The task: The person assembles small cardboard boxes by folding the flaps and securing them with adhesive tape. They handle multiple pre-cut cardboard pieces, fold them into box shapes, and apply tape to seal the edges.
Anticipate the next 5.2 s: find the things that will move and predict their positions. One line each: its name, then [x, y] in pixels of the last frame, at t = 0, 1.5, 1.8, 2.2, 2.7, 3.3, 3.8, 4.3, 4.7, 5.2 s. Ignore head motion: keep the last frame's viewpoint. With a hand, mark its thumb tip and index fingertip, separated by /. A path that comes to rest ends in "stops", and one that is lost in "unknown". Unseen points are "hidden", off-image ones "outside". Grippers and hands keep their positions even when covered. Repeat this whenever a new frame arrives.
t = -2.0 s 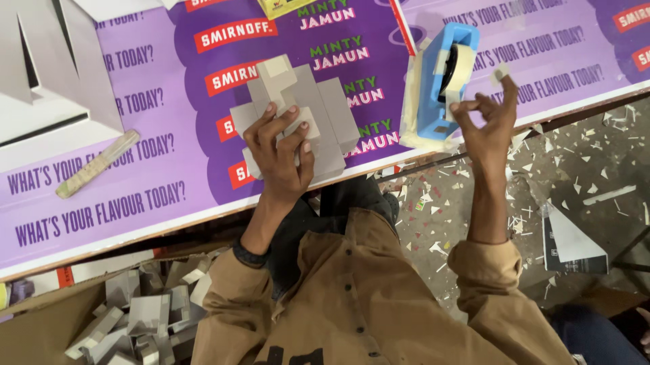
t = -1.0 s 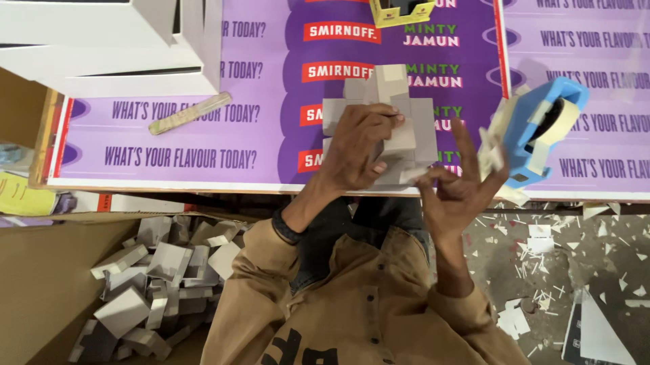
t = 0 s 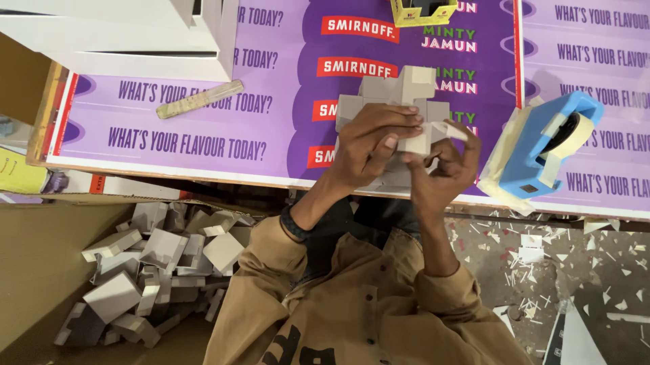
small grey cardboard box: [414, 109] [401, 114] [401, 111] [402, 108] [404, 110] [400, 118] [300, 139] hidden hidden hidden
piece of masking tape: [450, 130] [490, 134] [444, 167] [415, 151] hidden hidden hidden hidden hidden hidden
left hand: [399, 137]/[417, 129] [397, 158]/[400, 146] [402, 155]/[402, 144] [397, 157]/[401, 136] [420, 159]/[418, 136] [417, 162]/[420, 135] [309, 203]/[304, 189] [179, 263]/[160, 265] [192, 238]/[177, 240] [259, 225]/[251, 225]
right hand: [402, 150]/[454, 124] [393, 159]/[453, 141] [439, 158]/[436, 149] [413, 147]/[452, 105] [410, 155]/[434, 122] [629, 194]/outside outside outside outside outside

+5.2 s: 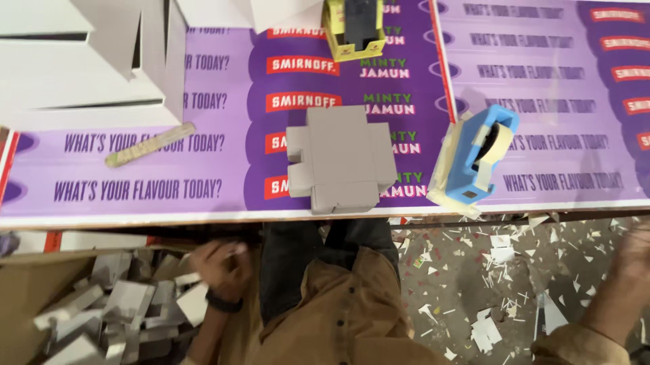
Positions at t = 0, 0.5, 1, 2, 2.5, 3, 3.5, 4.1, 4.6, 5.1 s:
grey cardboard box blank: [341, 157] [341, 157] [380, 149] [396, 197] [371, 232] [399, 200] [369, 131] [368, 116] [366, 113] [368, 109]
left hand: [240, 244]/[233, 245] [326, 197]/[316, 155] [311, 181]/[313, 159] [327, 178]/[328, 161] [321, 185]/[319, 149] [386, 186]/[375, 135] [382, 165]/[388, 149] [384, 164]/[390, 147] [383, 164]/[387, 150] [385, 163]/[386, 151]
right hand: outside/[640, 202] outside/[641, 206] [387, 194]/[415, 165] [385, 241]/[409, 178] [404, 254]/[419, 232] [417, 210]/[430, 163] [390, 158]/[397, 153] [399, 161]/[397, 153] stops

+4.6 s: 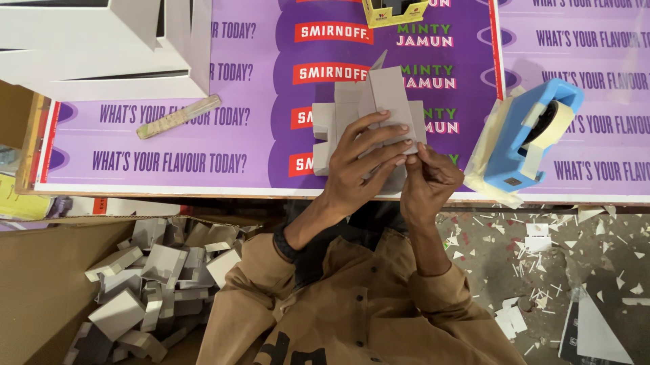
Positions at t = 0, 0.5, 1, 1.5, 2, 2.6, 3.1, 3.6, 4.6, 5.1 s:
grey cardboard box blank: [389, 114] [384, 112] [383, 110] [384, 109] [386, 113] [384, 122] [388, 115] [393, 121] [373, 125] [399, 119]
piece of masking tape: hidden hidden hidden hidden [580, 149] [578, 225] [474, 98] [454, 109] [420, 163] [481, 146]
left hand: [403, 159]/[409, 145] [406, 159]/[408, 146] [401, 153]/[404, 143] [401, 156]/[405, 145] [401, 157]/[405, 147] [391, 166]/[402, 144] [399, 193]/[408, 151] [397, 162]/[402, 135] [359, 175]/[363, 158] [384, 179]/[382, 169]
right hand: [411, 156]/[421, 147] [416, 156]/[421, 145] [574, 173]/[545, 165] [527, 180]/[537, 183] [536, 157]/[587, 148] [474, 212]/[570, 222] [409, 159]/[477, 107] [403, 162]/[451, 117] [385, 167]/[447, 147] [399, 158]/[427, 138]

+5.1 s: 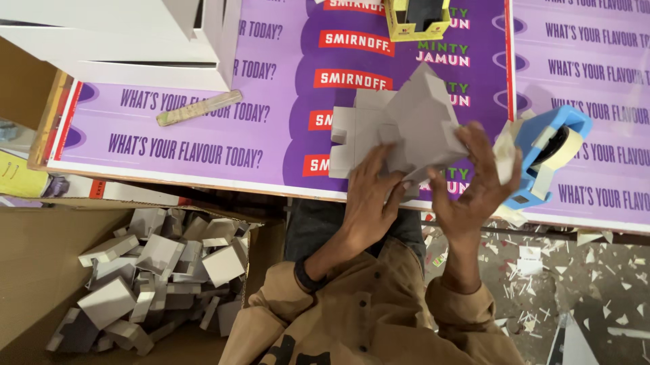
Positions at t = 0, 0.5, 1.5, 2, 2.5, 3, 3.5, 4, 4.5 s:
grey cardboard box blank: [425, 124] [413, 121] [407, 113] [409, 118] [399, 191] [401, 116] [410, 111] [408, 112] [401, 120]
piece of masking tape: [505, 154] [464, 160] [417, 157] [425, 161] [432, 165] [397, 76] [412, 79] [412, 80] [410, 87]
left hand: [403, 181]/[402, 172] [408, 166]/[405, 145] [414, 170]/[418, 145] [418, 173]/[430, 158] [398, 191]/[403, 156] [420, 163]/[415, 120] [416, 156]/[424, 138] [413, 157]/[420, 140] [410, 158]/[418, 146]
right hand: [421, 161]/[453, 143] [418, 163]/[468, 137] [417, 162]/[451, 129] [397, 172]/[433, 146] [431, 199]/[430, 176] [419, 152]/[415, 146] [426, 154]/[429, 148] [419, 169]/[439, 152] [568, 192]/[550, 179]

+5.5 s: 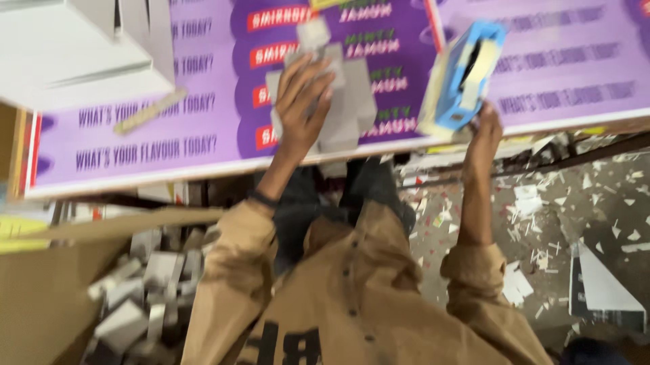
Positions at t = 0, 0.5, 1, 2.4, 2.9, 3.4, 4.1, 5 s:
grey cardboard box blank: [316, 59] [315, 63] [316, 62] [316, 72] [318, 72] [324, 63] [324, 51] [300, 62]
piece of masking tape: hidden hidden hidden hidden [538, 74] [528, 111] [393, 44] [377, 65]
left hand: [329, 88]/[334, 76] [330, 93]/[331, 83] [327, 91]/[329, 81] [324, 90]/[328, 80] [326, 90]/[329, 80] [333, 86]/[336, 75] [335, 109]/[333, 81] [330, 87]/[311, 77]

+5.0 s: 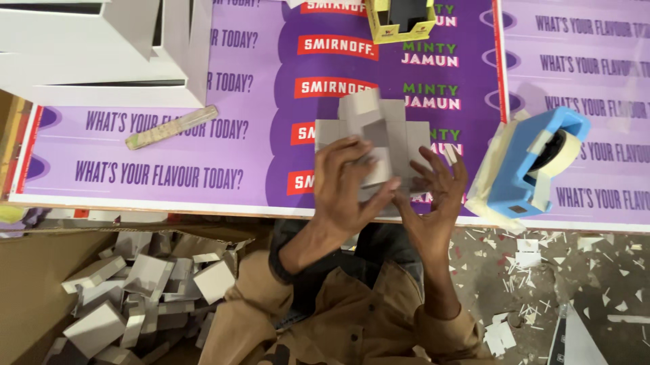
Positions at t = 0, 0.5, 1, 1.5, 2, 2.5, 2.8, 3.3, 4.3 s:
grey cardboard box blank: [366, 137] [408, 134] [403, 131] [402, 130] [403, 129] [401, 127] [451, 139] [107, 319] hidden
flat grey cardboard blank: [398, 147] [398, 147] [398, 147] [398, 147] [398, 147] [398, 147] [398, 147] [365, 148] [379, 174]
piece of masking tape: [451, 154] [447, 193] [470, 182] [420, 187] [417, 179] hidden hidden hidden hidden
left hand: [401, 184]/[379, 164] [373, 199]/[377, 176] [393, 180]/[392, 168] [401, 186]/[396, 175] [417, 193]/[417, 154] [412, 194]/[423, 174] [347, 188]/[335, 156] [355, 190]/[326, 153] [341, 178]/[338, 151]
right hand: [398, 190]/[452, 151] [393, 186]/[464, 159] [394, 182]/[460, 155] [421, 185]/[467, 158] [413, 175]/[451, 140] [394, 186]/[453, 152] [451, 183]/[512, 166] [369, 194]/[416, 156] [441, 241]/[438, 208]

